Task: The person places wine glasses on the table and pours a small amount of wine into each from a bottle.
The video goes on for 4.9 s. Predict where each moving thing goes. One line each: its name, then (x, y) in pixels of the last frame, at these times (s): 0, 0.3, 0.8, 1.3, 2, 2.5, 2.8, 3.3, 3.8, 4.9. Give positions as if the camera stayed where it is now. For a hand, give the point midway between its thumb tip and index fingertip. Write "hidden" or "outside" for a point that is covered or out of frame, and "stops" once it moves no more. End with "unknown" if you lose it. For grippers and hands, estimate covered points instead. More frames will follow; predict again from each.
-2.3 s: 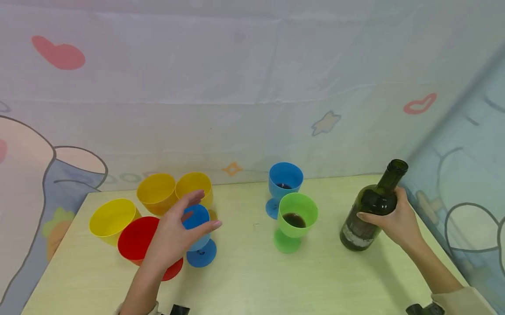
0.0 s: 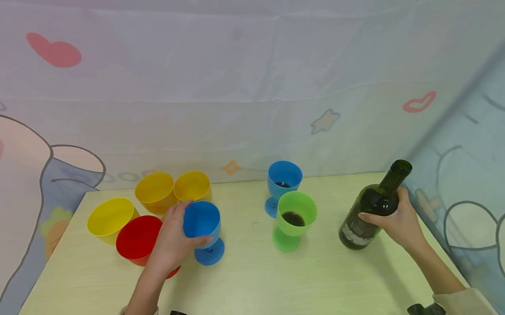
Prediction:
dark green wine bottle: (372, 208) (371, 209) (371, 208) (370, 208) (365, 209) (368, 207) (363, 204) (354, 204) (358, 208) (360, 207)
blue plastic wine glass: (204, 229) (204, 229) (204, 229) (205, 230) (226, 224) (240, 220) (246, 219) (254, 223) (258, 226) (260, 228)
left hand: (202, 214) (202, 213) (199, 216) (202, 215) (224, 210) (236, 204) (244, 206) (251, 208) (258, 214) (260, 216)
right hand: (366, 197) (366, 197) (366, 197) (365, 197) (360, 198) (357, 196) (351, 199) (344, 201) (335, 207) (330, 205)

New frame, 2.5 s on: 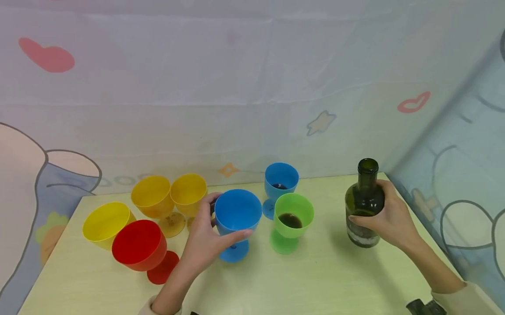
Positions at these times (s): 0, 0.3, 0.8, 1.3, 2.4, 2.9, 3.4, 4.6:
dark green wine bottle: (365, 207) (359, 205) (351, 205) (355, 209) (356, 208) (357, 205) (359, 203) (362, 200)
blue plastic wine glass: (237, 222) (242, 222) (250, 225) (254, 228) (256, 230) stops
left hand: (233, 207) (240, 208) (248, 211) (254, 217) stops
right hand: (353, 197) (347, 199) (341, 202) (331, 208) (326, 206) (326, 202) (326, 199) (326, 197)

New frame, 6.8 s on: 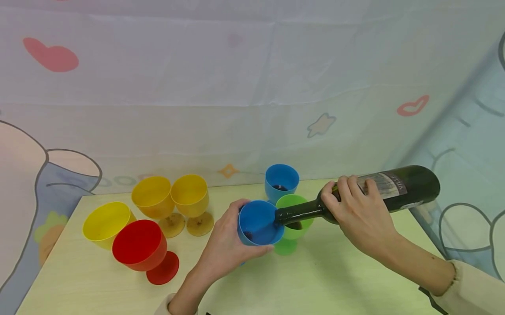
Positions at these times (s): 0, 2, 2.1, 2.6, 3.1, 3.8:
dark green wine bottle: (363, 197) (363, 196) (363, 196) (363, 196) (354, 206) hidden

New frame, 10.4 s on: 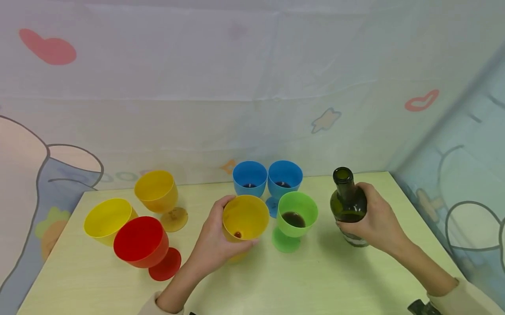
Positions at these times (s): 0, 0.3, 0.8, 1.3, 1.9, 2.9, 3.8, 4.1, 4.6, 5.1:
dark green wine bottle: (350, 209) (347, 208) (351, 210) (355, 210) (361, 207) (366, 205) (367, 201) (368, 199) (371, 199) hidden
golden yellow plastic wine glass: (244, 225) (246, 225) (253, 226) (259, 226) (259, 227) (261, 228) (261, 229) (261, 229) (263, 229) hidden
left hand: (244, 214) (246, 214) (252, 215) (258, 216) (258, 218) (260, 219) stops
right hand: (339, 202) (338, 205) (337, 207) (331, 208) (333, 206) (334, 200) (331, 194) stops

